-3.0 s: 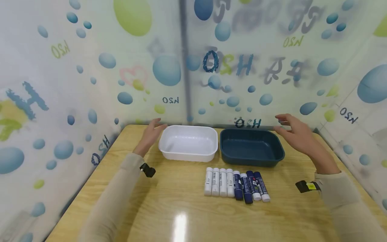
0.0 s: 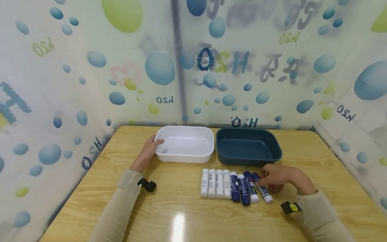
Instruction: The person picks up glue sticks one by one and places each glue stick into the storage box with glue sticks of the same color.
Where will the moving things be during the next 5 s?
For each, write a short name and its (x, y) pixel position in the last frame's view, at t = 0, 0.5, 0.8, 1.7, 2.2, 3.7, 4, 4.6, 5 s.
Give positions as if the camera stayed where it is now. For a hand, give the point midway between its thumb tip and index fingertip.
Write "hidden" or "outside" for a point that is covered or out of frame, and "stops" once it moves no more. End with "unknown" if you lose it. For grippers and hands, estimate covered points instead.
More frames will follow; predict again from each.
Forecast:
dark blue glue stick with white base: (262, 188) (265, 187) (266, 187) (265, 183) (262, 181) (258, 183) (258, 181) (255, 171) (256, 163)
right hand: (257, 185) (259, 187) (260, 187) (257, 182) (254, 177) (251, 181) (251, 181) (250, 169) (251, 160)

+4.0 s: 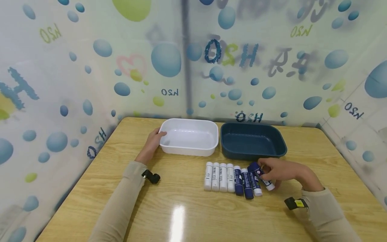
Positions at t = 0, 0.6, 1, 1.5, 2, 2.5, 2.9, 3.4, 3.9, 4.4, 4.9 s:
dark blue glue stick with white base: (262, 176) (260, 166) (261, 159) (263, 139) (272, 139) (267, 142) (264, 145) stops
right hand: (256, 176) (254, 164) (256, 156) (258, 138) (267, 137) (263, 142) (261, 145) (262, 148) stops

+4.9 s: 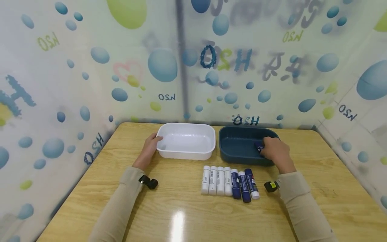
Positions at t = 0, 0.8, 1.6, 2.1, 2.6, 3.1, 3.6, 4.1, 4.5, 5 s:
right hand: (261, 151) (261, 150) (260, 144) (257, 141) (254, 141) (252, 143) (244, 151) (244, 148) (243, 143) (231, 139)

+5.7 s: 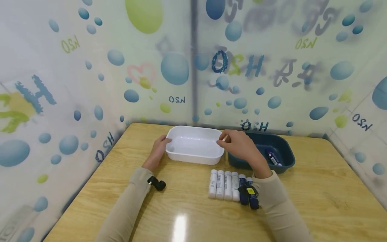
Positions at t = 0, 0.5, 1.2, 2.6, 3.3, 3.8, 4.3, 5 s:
right hand: (215, 142) (206, 143) (195, 145) (195, 148) (193, 152) (193, 152) (189, 154) (189, 142)

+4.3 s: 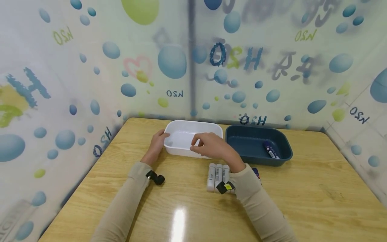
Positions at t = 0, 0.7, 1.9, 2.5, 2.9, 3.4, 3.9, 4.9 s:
dark blue glue stick with white base: (257, 175) (257, 175) (257, 175) (262, 183) (262, 182) (265, 184) (269, 178) (266, 160)
right hand: (188, 149) (187, 137) (222, 159) (251, 175) (252, 177) (254, 177) (258, 171) (255, 151)

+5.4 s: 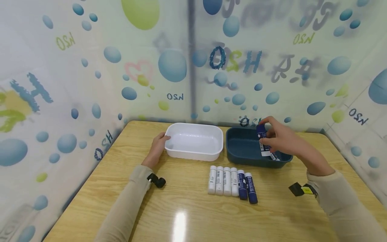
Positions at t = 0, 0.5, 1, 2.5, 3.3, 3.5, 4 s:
dark blue glue stick with white base: (263, 141) (263, 134) (264, 146) (270, 151) stops
right hand: (255, 132) (254, 129) (255, 140) (265, 142) (251, 155) (248, 162) (241, 170)

